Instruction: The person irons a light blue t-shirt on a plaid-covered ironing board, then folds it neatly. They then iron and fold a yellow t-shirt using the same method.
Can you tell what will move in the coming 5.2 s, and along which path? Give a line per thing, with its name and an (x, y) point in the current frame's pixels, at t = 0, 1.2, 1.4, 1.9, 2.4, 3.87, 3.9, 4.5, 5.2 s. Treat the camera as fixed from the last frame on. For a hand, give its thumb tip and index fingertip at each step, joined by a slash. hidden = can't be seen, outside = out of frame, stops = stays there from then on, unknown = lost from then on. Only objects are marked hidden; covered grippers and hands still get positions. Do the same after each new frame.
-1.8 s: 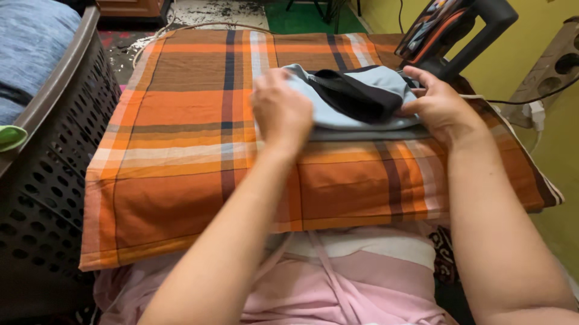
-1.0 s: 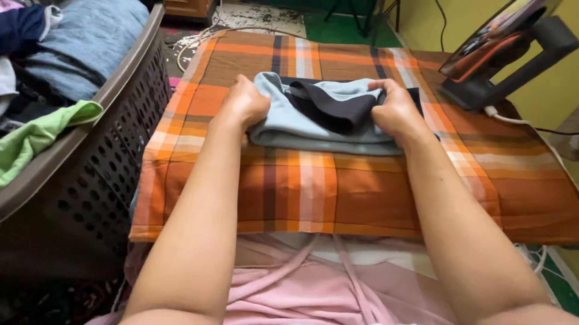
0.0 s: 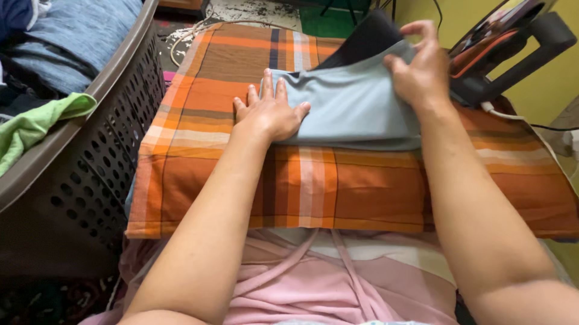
left hand: (308, 103)/(279, 76) (283, 119)/(262, 93) (291, 102)/(275, 99) (267, 109)/(273, 101) (262, 64)/(256, 88) (346, 114)/(331, 82) (346, 114)/(331, 82) (373, 141)/(368, 104) (375, 142)/(370, 106)
right hand: (389, 61)/(409, 34) (397, 106)/(420, 73) (362, 102)/(375, 78) (359, 110)/(379, 88) (364, 91)/(381, 70) (380, 122)/(383, 123) (382, 119)/(386, 121) (377, 129)/(374, 121) (410, 130)/(409, 142)

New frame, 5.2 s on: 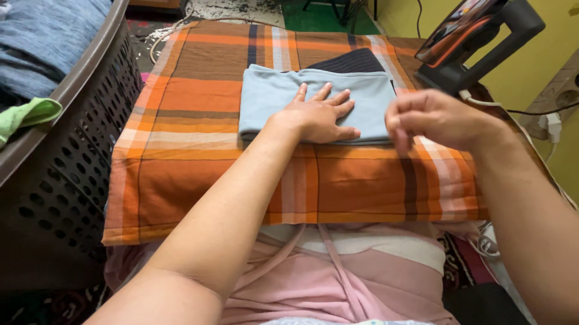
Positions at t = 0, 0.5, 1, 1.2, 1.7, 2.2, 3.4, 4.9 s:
light blue t-shirt with dark trim: (321, 97) (321, 97) (325, 101) (330, 94) (344, 108) (359, 102) (338, 104) (320, 99)
left hand: (356, 136)/(352, 99) (314, 98)/(295, 70) (268, 79)/(261, 87) (272, 72)/(273, 79) (301, 105)/(272, 73) (332, 128)/(325, 119) (284, 91)/(287, 92) (268, 65)/(256, 69)
right hand: (390, 122)/(390, 134) (340, 99)/(349, 74) (371, 94)/(382, 103) (384, 87)/(389, 87) (388, 105)/(388, 106) (353, 141)/(351, 137) (378, 97)/(395, 104) (326, 77)/(321, 50)

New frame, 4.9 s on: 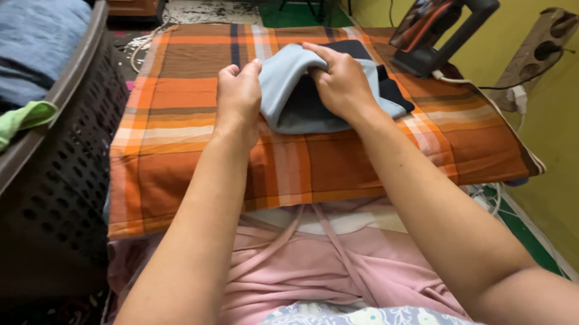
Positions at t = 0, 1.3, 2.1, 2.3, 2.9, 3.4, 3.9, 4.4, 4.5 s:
light blue t-shirt with dark trim: (308, 88) (275, 104) (280, 102) (274, 104) (352, 77) (360, 91) (341, 96) stops
left hand: (257, 63)/(247, 69) (215, 68)/(202, 75) (232, 104)/(188, 103) (229, 102)/(212, 115) (366, 1)/(363, 11) (348, 99)/(340, 77) (342, 97)/(327, 71) (307, 85)/(283, 79) (303, 80)/(306, 90)
right hand: (312, 71)/(305, 46) (275, 78)/(292, 63) (293, 102)/(305, 75) (261, 80)/(275, 53) (401, 28)/(352, 30) (393, 80)/(393, 58) (346, 82)/(346, 66) (359, 78)/(370, 59) (367, 72)/(386, 63)

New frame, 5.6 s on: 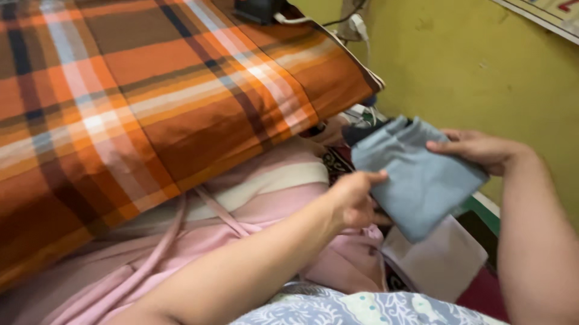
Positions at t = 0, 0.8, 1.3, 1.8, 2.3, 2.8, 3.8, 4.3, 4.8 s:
light blue t-shirt with dark trim: (416, 176) (441, 257) (429, 250) hidden hidden hidden hidden hidden hidden
pink garment with white band and ties: (204, 233) (204, 233) (204, 233) (204, 233) (204, 233) (204, 233) (204, 233) (204, 233) (155, 259)
left hand: (383, 174)/(391, 177) (409, 253)/(401, 265) (405, 212)/(400, 219) (66, 111)/(81, 100) outside outside unknown
right hand: (425, 144)/(423, 142) (453, 230)/(454, 213) (403, 154)/(402, 141) (69, 98)/(50, 90) outside outside outside outside outside

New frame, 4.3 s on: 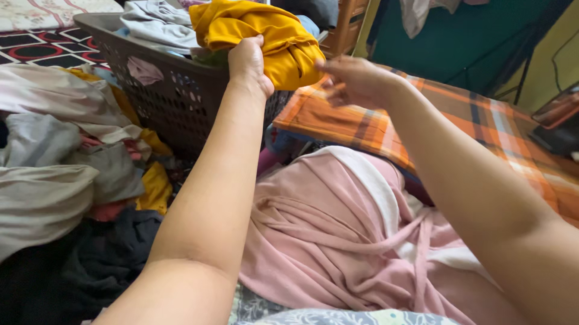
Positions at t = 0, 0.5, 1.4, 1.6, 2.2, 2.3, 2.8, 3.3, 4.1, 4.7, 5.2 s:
yellow t-shirt: (264, 41) (304, 41) (387, 66) (392, 74) (363, 106) (370, 104) (387, 105) (388, 117) (371, 105) (359, 99) (355, 96)
pink garment with white band and ties: (339, 230) (349, 228) (375, 244) (375, 244) (375, 244) (375, 244) (375, 244) (375, 244) (375, 244) (374, 248) (388, 233)
left hand: (259, 34)/(266, 31) (292, 22)/(306, 20) (364, 36)/(374, 38) (355, 43)/(364, 44) (331, 32)/(350, 26) (344, 29)/(365, 21) (364, 40)/(382, 44) (374, 86)/(383, 89) (351, 48)/(369, 51) (345, 48)/(365, 51) (350, 43)/(367, 45)
right hand: (319, 65)/(325, 79) (366, 95)/(372, 103) (448, 43)/(430, 43) (463, 47)/(442, 43) (449, 65)/(456, 61) (426, 63)/(425, 62) (441, 34)/(435, 48) (423, 64)/(418, 64) (415, 107)/(414, 120) (473, 208)/(486, 214) outside

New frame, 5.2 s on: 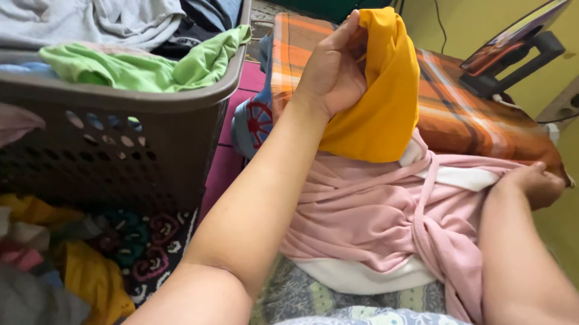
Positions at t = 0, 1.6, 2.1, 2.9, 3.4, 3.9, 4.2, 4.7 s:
yellow t-shirt: (380, 95) (391, 95) (384, 83) (346, 69) (345, 67) (343, 63) (335, 43) (351, 33)
pink garment with white band and ties: (385, 217) (403, 221) (360, 183) stops
left hand: (353, 13)/(376, 17) (350, 11)/(374, 15) outside outside (317, 103)/(337, 86) (335, 97)/(338, 91) (367, 49)/(359, 57) outside/(365, 1)
right hand: (544, 165)/(544, 175) (565, 160)/(570, 155) unknown

